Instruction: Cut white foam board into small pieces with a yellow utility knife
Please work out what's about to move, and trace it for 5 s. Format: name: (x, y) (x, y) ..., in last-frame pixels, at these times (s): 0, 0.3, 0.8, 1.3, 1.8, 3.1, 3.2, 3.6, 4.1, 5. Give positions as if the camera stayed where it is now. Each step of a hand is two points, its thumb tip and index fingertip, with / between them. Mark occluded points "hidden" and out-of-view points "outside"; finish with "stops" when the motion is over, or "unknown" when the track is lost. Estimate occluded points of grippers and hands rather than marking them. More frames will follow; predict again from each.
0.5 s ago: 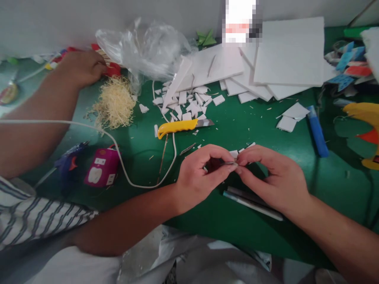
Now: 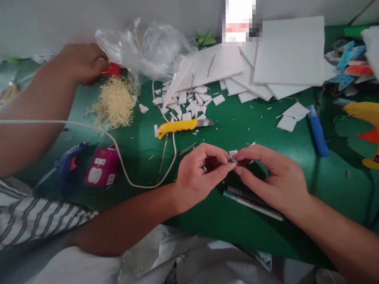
left hand: (235, 164)/(224, 164) (230, 163)/(232, 166) (229, 161)/(236, 166) (242, 164)/(234, 170) (241, 163)/(231, 164) (239, 162)/(231, 166) (237, 160)/(234, 161) (231, 157)/(232, 156) (235, 162)/(232, 167) (235, 165)/(230, 173)
right hand: (238, 163)/(234, 162) (241, 163)/(237, 167) (242, 164)/(239, 170) (243, 163)/(240, 166) (244, 165)/(242, 171) (239, 163)/(236, 168) (240, 162)/(237, 168) (249, 158)/(250, 166) (242, 162)/(237, 162) (246, 165)/(243, 174)

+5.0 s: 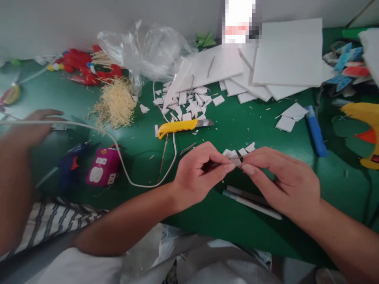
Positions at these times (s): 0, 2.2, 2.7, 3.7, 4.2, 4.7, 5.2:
white pen with teal ends: (252, 205) (252, 205) (252, 205) (252, 198) (247, 199) (240, 200) (243, 195)
blue pen: (316, 132) (316, 132) (316, 132) (316, 132) (316, 132) (316, 115) (320, 123)
left hand: (234, 164)/(229, 172) (227, 171)/(235, 170) (244, 195)/(239, 177) (234, 195)/(230, 190) (225, 183)/(227, 186) (223, 191)/(222, 181) (226, 188)/(224, 181)
right hand: (245, 164)/(241, 173) outside (276, 124)/(271, 119) (283, 125)/(273, 123) (284, 125)/(275, 123) (315, 119)/(305, 113) (315, 133)/(311, 129)

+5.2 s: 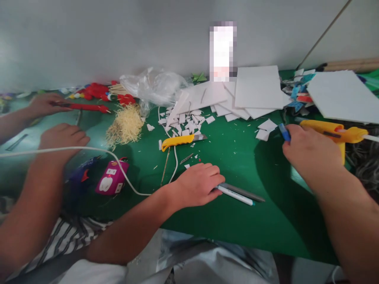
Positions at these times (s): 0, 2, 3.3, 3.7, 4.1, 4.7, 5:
large white foam board sheet: (342, 95) (362, 96) (216, 124) (214, 124) (210, 105) (263, 71) (265, 72)
blue pen: (286, 134) (243, 189) stops
left hand: (220, 190)/(218, 185) (227, 193)/(231, 190) (191, 137)/(191, 131) (192, 135)/(190, 131) (171, 128)/(166, 120) (179, 146)/(185, 137) (180, 143)/(184, 136)
right hand: (285, 142)/(282, 139) (315, 79)/(295, 77) (256, 166)/(253, 158) (257, 139)/(261, 135) (243, 141)/(253, 136) (268, 133)/(284, 129) (271, 133)/(288, 129)

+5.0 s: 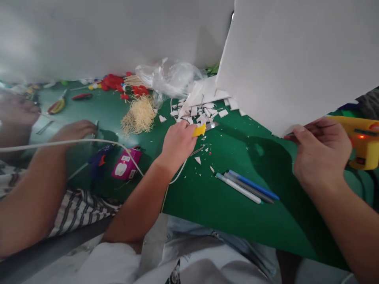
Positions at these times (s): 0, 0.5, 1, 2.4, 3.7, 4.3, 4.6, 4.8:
yellow utility knife: (198, 132) (239, 160) (239, 161) (239, 161) (239, 161) (231, 152) (204, 129) (203, 125)
large white foam board sheet: (293, 60) (310, 58) (300, 65) (295, 70) (300, 67) (303, 66) (266, 93) (253, 107)
left hand: (191, 136)/(196, 129) (231, 159)/(232, 149) (197, 159)/(200, 155) (221, 147)/(222, 148) (220, 128)/(214, 115) (223, 165)/(227, 153) (219, 137)/(209, 130) (215, 127)/(201, 113)
right hand: (292, 129)/(313, 125) (309, 121)/(331, 119) (306, 124)/(326, 121) (303, 124)/(320, 123) (307, 126)/(324, 120) (301, 126)/(322, 120) (269, 141)/(284, 116) (257, 150)/(264, 127)

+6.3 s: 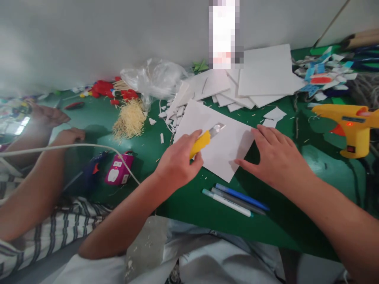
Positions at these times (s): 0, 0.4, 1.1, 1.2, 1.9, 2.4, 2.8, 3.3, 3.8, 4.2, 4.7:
yellow utility knife: (200, 144) (239, 134) (244, 132) (244, 131) (245, 132) (245, 132) (244, 133) (241, 138) (237, 144) (230, 153) (219, 166)
left hand: (197, 151)/(202, 132) (225, 152)/(236, 132) (227, 153)/(241, 132) (227, 153)/(240, 132) (231, 154)/(241, 133) (231, 154)/(241, 133) (229, 156)/(241, 135) (227, 160)/(239, 138) (220, 167)/(232, 146) (213, 176)/(225, 155) (201, 190)/(215, 168)
right hand: (236, 156)/(246, 131) (237, 157)/(248, 134) (240, 155)/(251, 135) (240, 155)/(251, 135) (240, 156)/(250, 134) (243, 153)/(250, 134) (243, 153)/(250, 134) (240, 154)/(251, 134) (240, 153)/(250, 134) (235, 155)/(251, 134) (232, 157)/(250, 134)

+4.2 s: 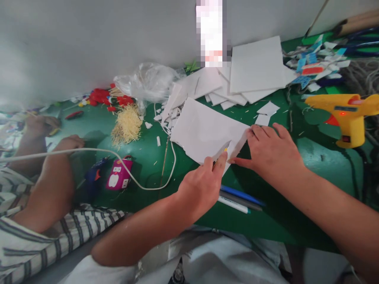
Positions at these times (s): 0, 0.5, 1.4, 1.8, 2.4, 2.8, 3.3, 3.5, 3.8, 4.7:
yellow utility knife: (224, 151) (215, 165) (203, 182) (193, 184) (177, 188) (176, 192) stops
large white foam board sheet: (208, 135) (208, 135) (208, 135) (208, 135) (208, 135) (209, 137) (214, 118) (209, 93) (209, 105) (211, 111)
left hand: (209, 175)/(221, 153) (198, 190)/(211, 167) (186, 209)/(201, 185) unknown
right hand: (230, 153)/(245, 130) (227, 155)/(244, 130) (228, 154)/(245, 131) (229, 154)/(245, 132) (236, 146)/(244, 133) (233, 146)/(244, 117) (258, 125)/(266, 106) (262, 122)/(268, 106) (248, 126)/(248, 120) (242, 134)/(242, 132)

